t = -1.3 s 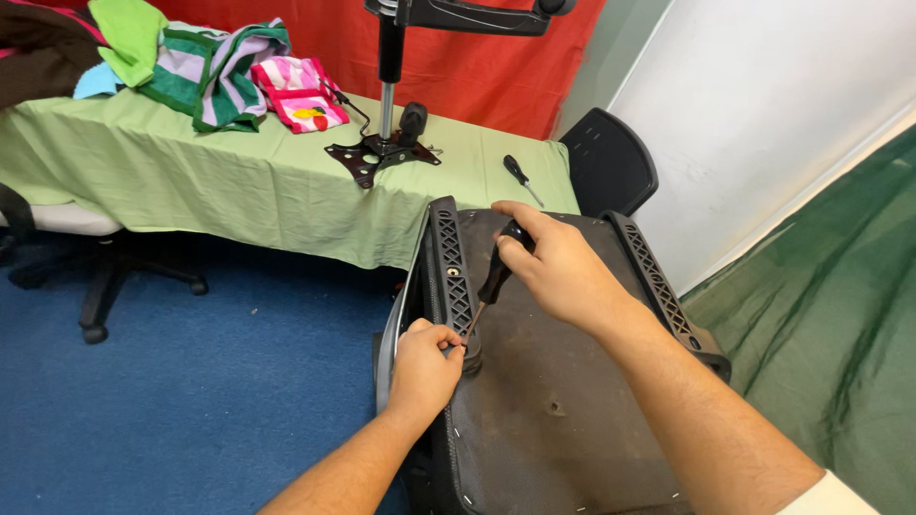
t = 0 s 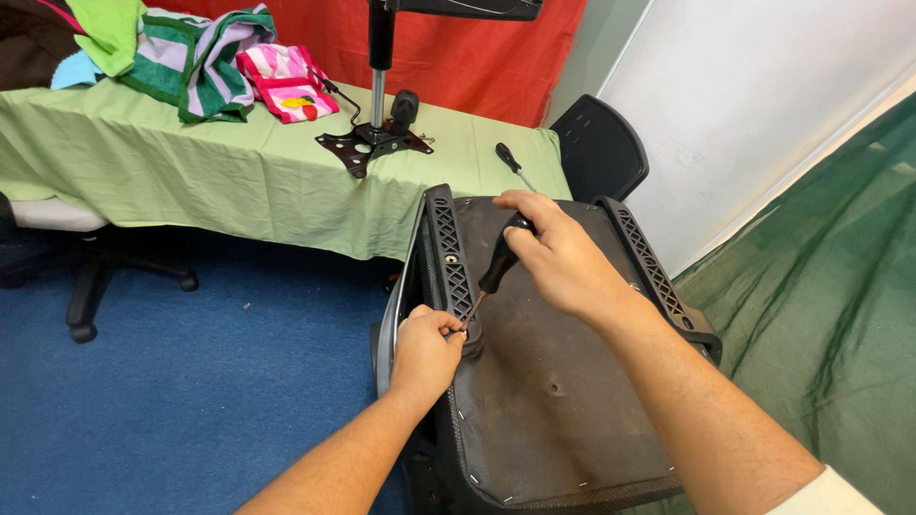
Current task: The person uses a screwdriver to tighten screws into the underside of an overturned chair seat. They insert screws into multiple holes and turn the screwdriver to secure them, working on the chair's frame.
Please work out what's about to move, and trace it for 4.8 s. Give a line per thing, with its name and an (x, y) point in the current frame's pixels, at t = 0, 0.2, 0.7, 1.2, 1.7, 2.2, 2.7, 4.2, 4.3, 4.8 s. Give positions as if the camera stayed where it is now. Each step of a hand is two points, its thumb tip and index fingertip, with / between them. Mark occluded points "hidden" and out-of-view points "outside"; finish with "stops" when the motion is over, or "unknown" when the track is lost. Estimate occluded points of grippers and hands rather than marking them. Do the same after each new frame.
left hand: (461, 335)/(457, 330) (462, 333)/(458, 326) (473, 329)/(463, 312) (497, 299)/(489, 279) (512, 297)/(487, 271) (514, 295)/(499, 262) (505, 279)/(497, 250) (510, 301)/(495, 277) (513, 301)/(497, 278) (504, 297)/(496, 264)
right hand: (500, 221)/(491, 193) (495, 237)/(494, 214) (509, 234)/(497, 207) (499, 233)/(486, 208) (483, 256)/(494, 250) (495, 245)/(483, 218) (512, 247)/(490, 211) (495, 260)/(503, 222) (492, 264)/(498, 226) (505, 257)/(514, 220)

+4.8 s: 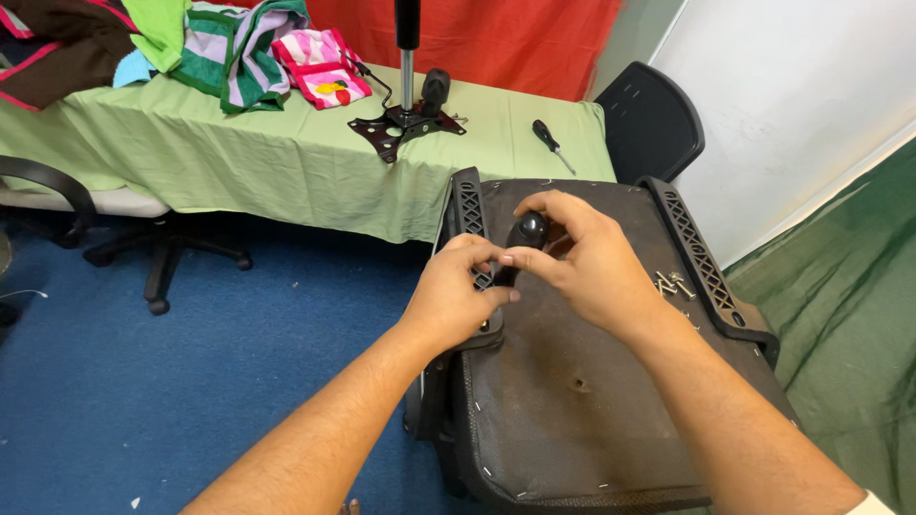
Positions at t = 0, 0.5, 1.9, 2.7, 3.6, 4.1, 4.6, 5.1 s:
right hand: (509, 257)/(521, 214) (512, 249)/(505, 203) (503, 253)/(519, 226) (494, 248)/(516, 230) (506, 260)/(501, 210) (502, 244)/(509, 196) (502, 257)/(521, 222) (512, 267)/(520, 228)

